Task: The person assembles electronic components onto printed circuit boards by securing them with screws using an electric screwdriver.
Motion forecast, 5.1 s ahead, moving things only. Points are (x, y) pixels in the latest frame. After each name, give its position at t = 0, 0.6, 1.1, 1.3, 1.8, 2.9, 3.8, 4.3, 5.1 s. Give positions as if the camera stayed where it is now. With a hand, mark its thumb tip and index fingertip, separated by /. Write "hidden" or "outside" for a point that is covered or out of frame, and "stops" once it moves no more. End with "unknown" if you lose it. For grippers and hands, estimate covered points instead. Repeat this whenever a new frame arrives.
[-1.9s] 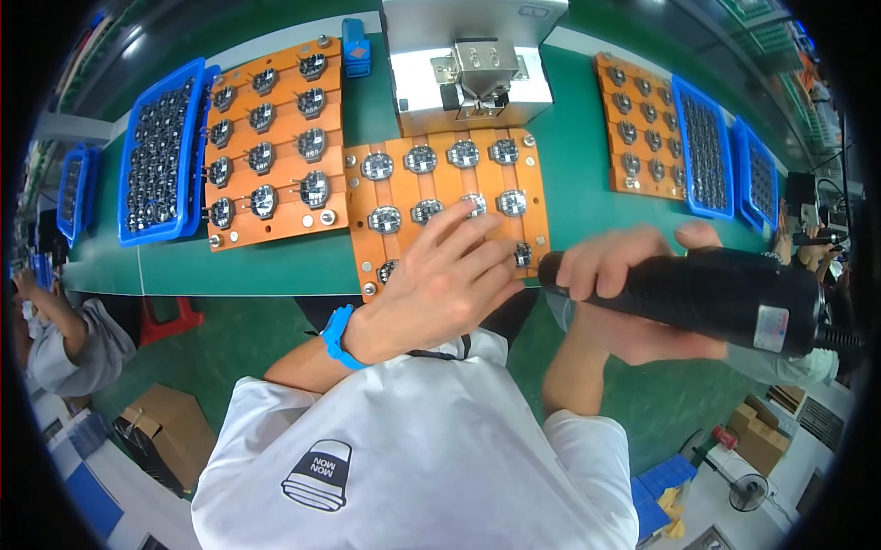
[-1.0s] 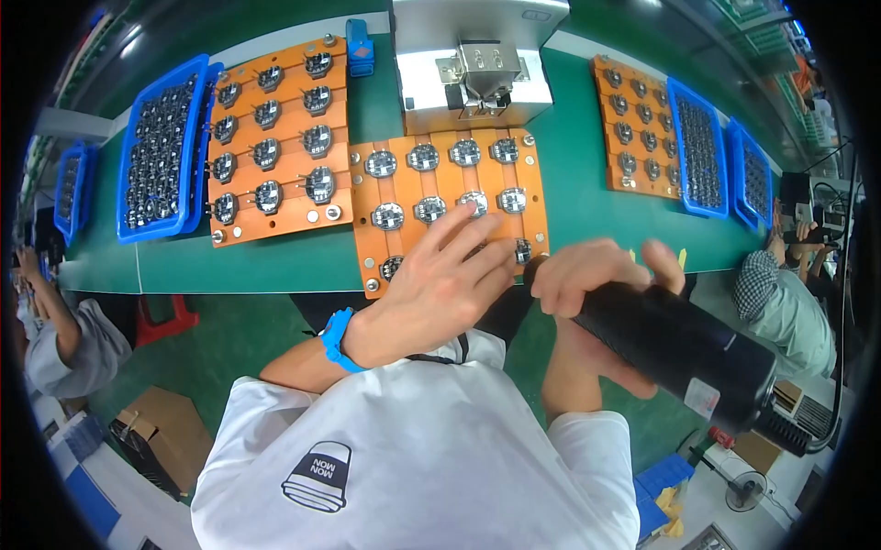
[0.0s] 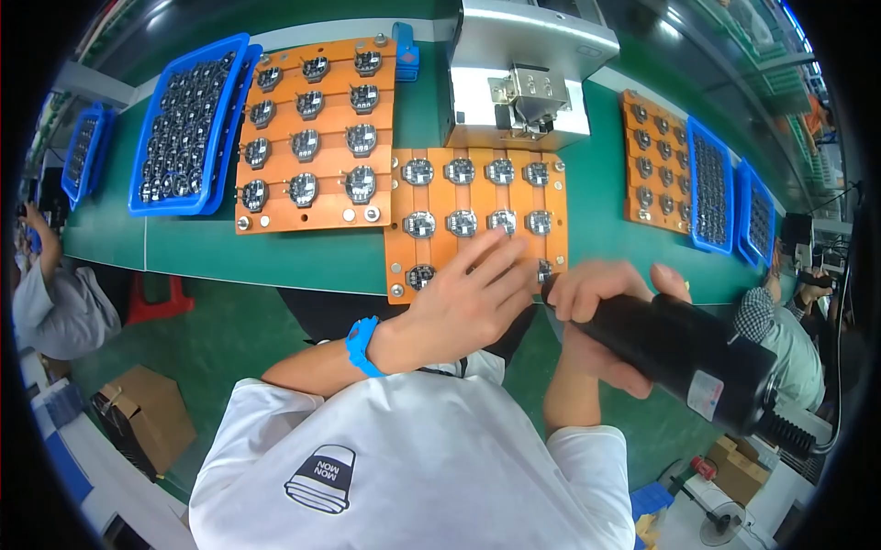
black electric screwdriver: (652, 341) (650, 349) (705, 299) (707, 282) (688, 307) (673, 244) (685, 84) (675, 131) (640, 114)
left hand: (513, 302)/(526, 282) (507, 312)/(521, 291) (508, 308)/(522, 287) (527, 307)/(537, 278) (582, 378)/(566, 321) (567, 323)/(551, 282) (500, 259)/(502, 219) (512, 254)/(506, 194) (532, 257)/(501, 195)
right hand: (648, 407)/(675, 247) (632, 434)/(672, 283) (737, 347)/(739, 229) (745, 296)/(751, 233) (698, 315)/(697, 317) (719, 254)/(690, 240) (769, 159)/outside (750, 197)/(666, 38) (678, 170)/(596, 51)

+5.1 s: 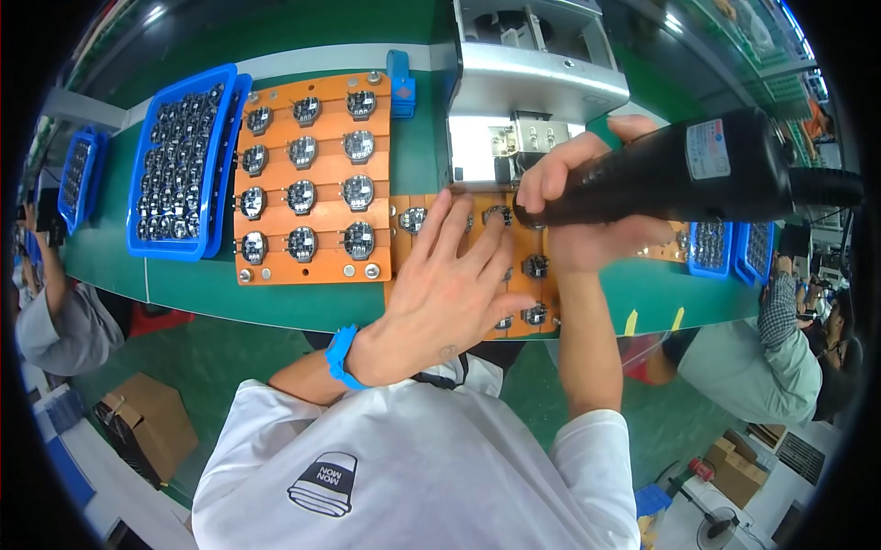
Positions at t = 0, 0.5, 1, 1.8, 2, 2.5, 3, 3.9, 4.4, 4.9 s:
black electric screwdriver: (647, 176) (717, 214) (704, 184) (651, 198) (646, 193) (642, 203) (710, 194) (713, 217) (712, 212) (722, 197)
right hand: (679, 243)/(605, 96) (777, 302)/(753, 104) (758, 297)/(718, 76) (704, 259)/(623, 116) (699, 258)/(616, 121) (708, 268)/(621, 99) (764, 295)/(746, 99) (755, 312)/(746, 114) (741, 333)/(722, 103) (770, 294)/(709, 74)

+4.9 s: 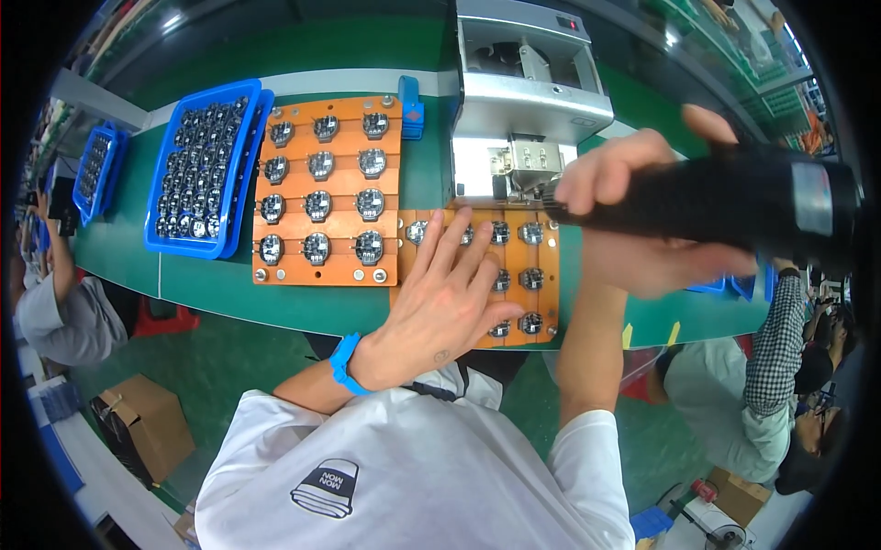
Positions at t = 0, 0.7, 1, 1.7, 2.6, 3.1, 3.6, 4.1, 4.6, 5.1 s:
black electric screwdriver: (695, 198) (668, 121) (685, 190) (667, 199) (691, 189) (671, 122) (672, 204) (656, 213) (654, 244) (693, 178)
left hand: (515, 313)/(493, 264) (518, 311)/(501, 255) (521, 310)/(512, 252) (539, 317)/(525, 248) unknown
right hand: (750, 286)/(679, 88) (743, 204)/(590, 43) (733, 252)/(648, 99) (702, 249)/(646, 145) (760, 306)/(711, 94) (750, 217)/(582, 32) (721, 254)/(647, 125) (695, 264)/(631, 147) (691, 287)/(619, 150) (728, 206)/(695, 123)

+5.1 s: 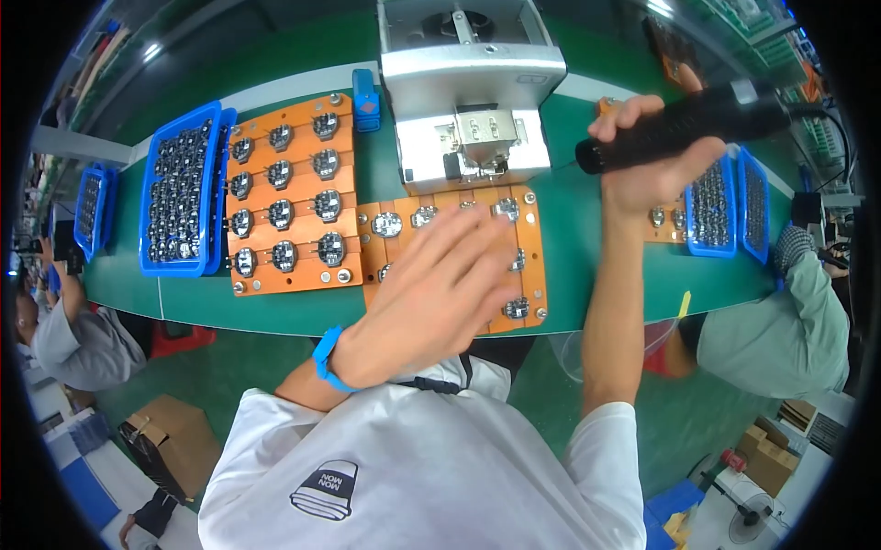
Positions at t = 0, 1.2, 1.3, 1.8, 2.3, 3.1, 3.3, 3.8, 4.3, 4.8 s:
black electric screwdriver: (681, 128) (628, 92) (630, 87) (631, 88) (635, 84) (637, 80) (630, 78) (639, 88) (628, 84) (632, 88)
orange fixture tray of circuit boards: (453, 263) (454, 269) (454, 269) (470, 283) (475, 284) (492, 308) (494, 328) (205, 189) (228, 35) (241, 37)
left hand: (502, 291)/(498, 257) (399, 353)/(377, 329) (400, 353)/(378, 331) (422, 386)/(398, 364) (380, 344)/(384, 314) (428, 359)/(425, 317) (423, 379)/(422, 326) (180, 291)/(192, 237) (213, 50)/(217, 44) (212, 44)/(225, 40)
right hand: (726, 156)/(676, 66) (605, 91)/(605, 84) (604, 91)/(603, 85) (603, 90)/(604, 86) (606, 90)/(608, 86) (604, 93)/(607, 82) (602, 86)/(600, 84) (611, 93)/(612, 88) (601, 98)/(607, 82) (602, 99)/(611, 76)

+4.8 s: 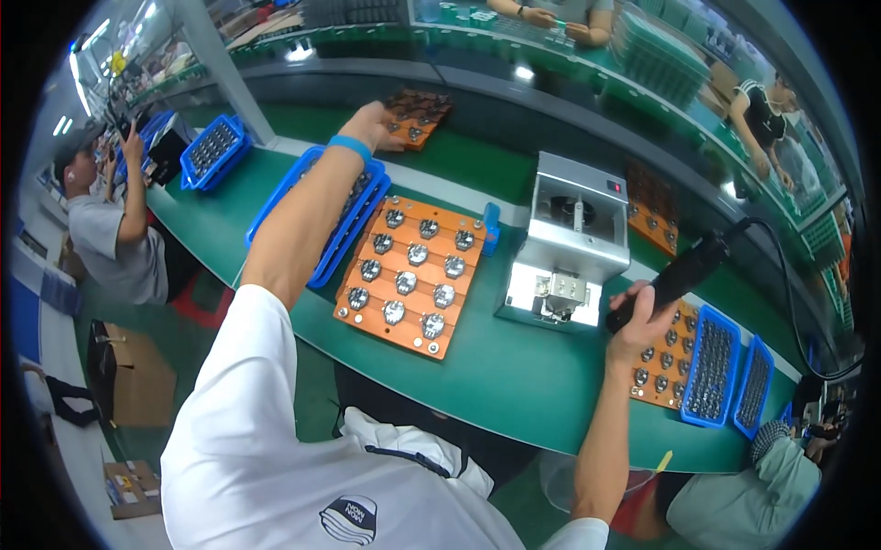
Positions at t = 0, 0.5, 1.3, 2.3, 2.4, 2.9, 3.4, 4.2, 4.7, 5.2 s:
black electric screwdriver: (670, 282) (684, 288) (705, 314) (710, 346) (692, 360) (633, 414) (631, 427) (627, 374) (678, 310) (663, 300)
orange fixture tray of circuit boards: (413, 117) (341, 133) stops
orange fixture tray of circuit boards: (412, 269) (412, 269) (410, 364) (500, 383) (496, 382) (496, 382) (496, 382) (496, 382) (502, 385) (506, 377)
left hand: (389, 106)/(397, 108) (339, 325)/(348, 324) (336, 392)/(352, 360) (441, 359)/(429, 363) (455, 361)/(450, 353) (541, 444)/(544, 397) (540, 452)/(541, 409) (505, 452)/(511, 383) (458, 436)/(435, 361) (462, 426)/(437, 391)
right hand: (647, 287)/(660, 270) (673, 282)/(685, 262) (718, 311)/(720, 280) (740, 361)/(735, 297) (735, 380)/(727, 297) (687, 417)/(659, 371) (674, 419)/(652, 409) (691, 390)/(661, 293) (733, 358)/(715, 234) (701, 369)/(674, 229)

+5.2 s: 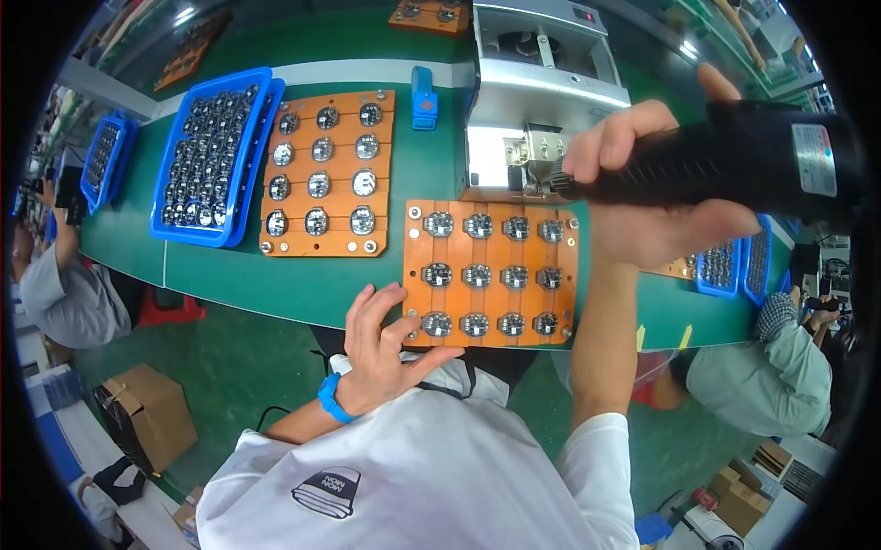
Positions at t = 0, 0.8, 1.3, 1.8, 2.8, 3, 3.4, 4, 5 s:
black electric screwdriver: (702, 162) (709, 211) (692, 198) (687, 186) (718, 256) (730, 260) (725, 265) (714, 265) (689, 246)
left hand: (457, 348)/(415, 319) (496, 362)/(502, 285) (538, 325)/(543, 255) (540, 323)/(537, 255) (543, 315)/(538, 258) (537, 307)/(539, 259) (532, 275)/(558, 236) (527, 278)/(536, 248) (528, 291)/(520, 256)
right hand: (762, 264)/(699, 65) (752, 273)/(703, 136) (732, 242)/(675, 131) (705, 231)/(653, 136) (758, 342)/(768, 194) (770, 341)/(779, 208) (768, 315)/(761, 207) (751, 323)/(739, 203) (724, 308)/(683, 179)

